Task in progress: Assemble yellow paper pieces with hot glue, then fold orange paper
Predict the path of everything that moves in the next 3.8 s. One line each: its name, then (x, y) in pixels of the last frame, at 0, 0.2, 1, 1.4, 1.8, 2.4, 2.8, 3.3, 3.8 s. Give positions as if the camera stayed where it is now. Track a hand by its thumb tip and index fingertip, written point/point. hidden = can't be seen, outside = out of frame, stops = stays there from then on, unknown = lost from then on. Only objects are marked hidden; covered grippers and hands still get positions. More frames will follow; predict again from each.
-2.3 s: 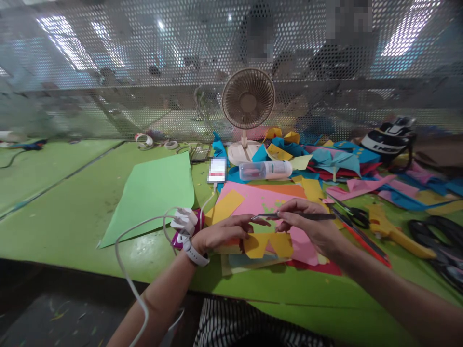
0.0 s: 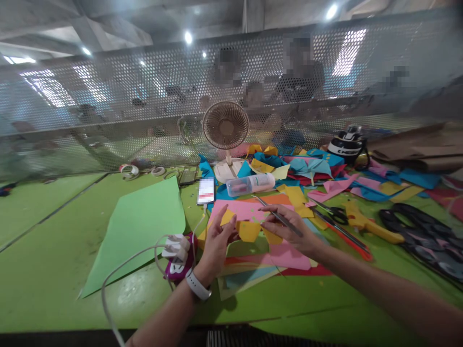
metal tweezers: (279, 216) (278, 213) (333, 203) (305, 220) (307, 220) (305, 223) stops
notched yellow paper strip: (252, 229) (254, 226) (250, 212) (254, 214) (255, 215) stops
right hand: (265, 224)/(261, 212) (266, 223)/(262, 210) (313, 203)/(308, 206) (297, 223)/(288, 220) (300, 223)/(290, 218) (294, 222)/(291, 224) (294, 223)/(292, 222) stops

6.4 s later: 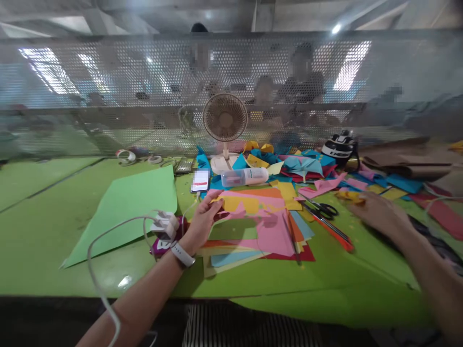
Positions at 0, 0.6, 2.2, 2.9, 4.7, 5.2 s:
yellow hot glue gun: hidden (267, 209) (261, 215) (260, 215) hidden (336, 211)

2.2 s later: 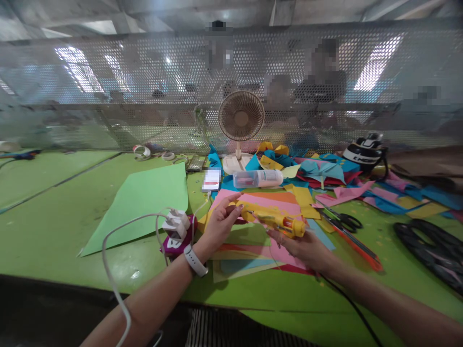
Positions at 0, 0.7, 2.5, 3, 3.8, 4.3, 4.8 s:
metal tweezers: (313, 248) (313, 248) (313, 248) (313, 248) (317, 245) (331, 219) (311, 210)
notched yellow paper strip: (247, 212) (248, 212) (255, 213) (257, 210) stops
yellow hot glue gun: (281, 222) (280, 222) hidden (361, 222) (374, 231) stops
left hand: (245, 207)/(244, 194) (244, 207)/(244, 195) (242, 206)/(241, 193) (241, 202)/(238, 190) stops

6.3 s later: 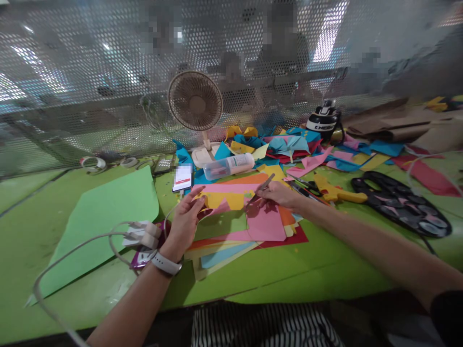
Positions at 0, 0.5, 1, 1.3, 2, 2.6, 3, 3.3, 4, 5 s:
metal tweezers: (259, 191) (265, 184) (238, 182) (235, 184) (234, 185) (236, 184) (236, 185) (236, 186) stops
left hand: (207, 198)/(205, 187) (206, 198)/(203, 187) (211, 203)/(206, 189) (212, 203)/(207, 189) (213, 203)/(209, 189) (213, 203)/(209, 190) (215, 207)/(209, 190) (218, 209)/(209, 190) stops
right hand: (253, 192)/(257, 196) (260, 183)/(263, 183) (236, 182)/(241, 180) (234, 184)/(238, 183) (233, 184)/(239, 182) (233, 186)/(239, 184) (234, 186)/(239, 185) (234, 187)/(240, 185) stops

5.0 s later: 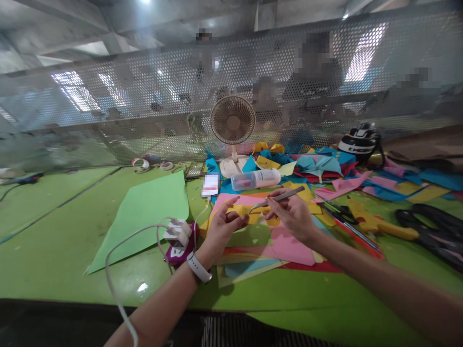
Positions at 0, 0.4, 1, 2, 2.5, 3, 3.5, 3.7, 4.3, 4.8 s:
metal tweezers: (277, 199) (282, 193) (299, 232) (302, 208) (302, 211) (297, 211) stops
notched yellow paper strip: (253, 215) (252, 213) (253, 221) (254, 221) (257, 215) (258, 206) (258, 213) (259, 214) (251, 214) (250, 214)
yellow hot glue gun: (370, 223) (370, 223) (370, 223) (370, 223) (370, 223) (364, 217) (387, 191) (326, 202) (282, 223) (281, 223)
left hand: (249, 217)/(240, 197) (245, 215)/(237, 197) (247, 217)/(237, 200) (246, 218)/(234, 198) (243, 212)/(242, 202) (237, 207)/(235, 196) (240, 211)/(239, 200) stops
right hand: (268, 200)/(272, 198) (280, 191)/(283, 190) (284, 229)/(275, 222) (300, 215)/(289, 211) (305, 207)/(293, 209) (380, 215)/(376, 212) (356, 198)/(348, 204) (307, 208)/(305, 222) (271, 235)/(270, 235) (270, 236)/(268, 233)

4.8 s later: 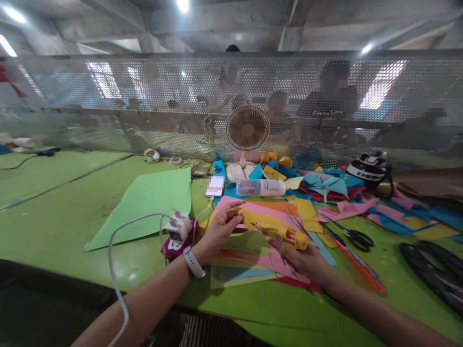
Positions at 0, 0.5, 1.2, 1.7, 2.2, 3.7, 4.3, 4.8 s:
notched yellow paper strip: (252, 219) (253, 219) (253, 219) (256, 220) (260, 217) stops
yellow hot glue gun: (283, 233) (283, 234) (283, 233) (287, 239) (339, 255) hidden (344, 266) (344, 266)
left hand: (246, 216)/(245, 203) (245, 217)/(244, 203) (245, 216)/(244, 204) (245, 216)/(245, 204) (241, 211)/(241, 201) stops
right hand: (270, 244)/(267, 241) (271, 243)/(270, 245) (271, 243)/(268, 242) (279, 247)/(276, 239) (342, 272)/(337, 253) unknown

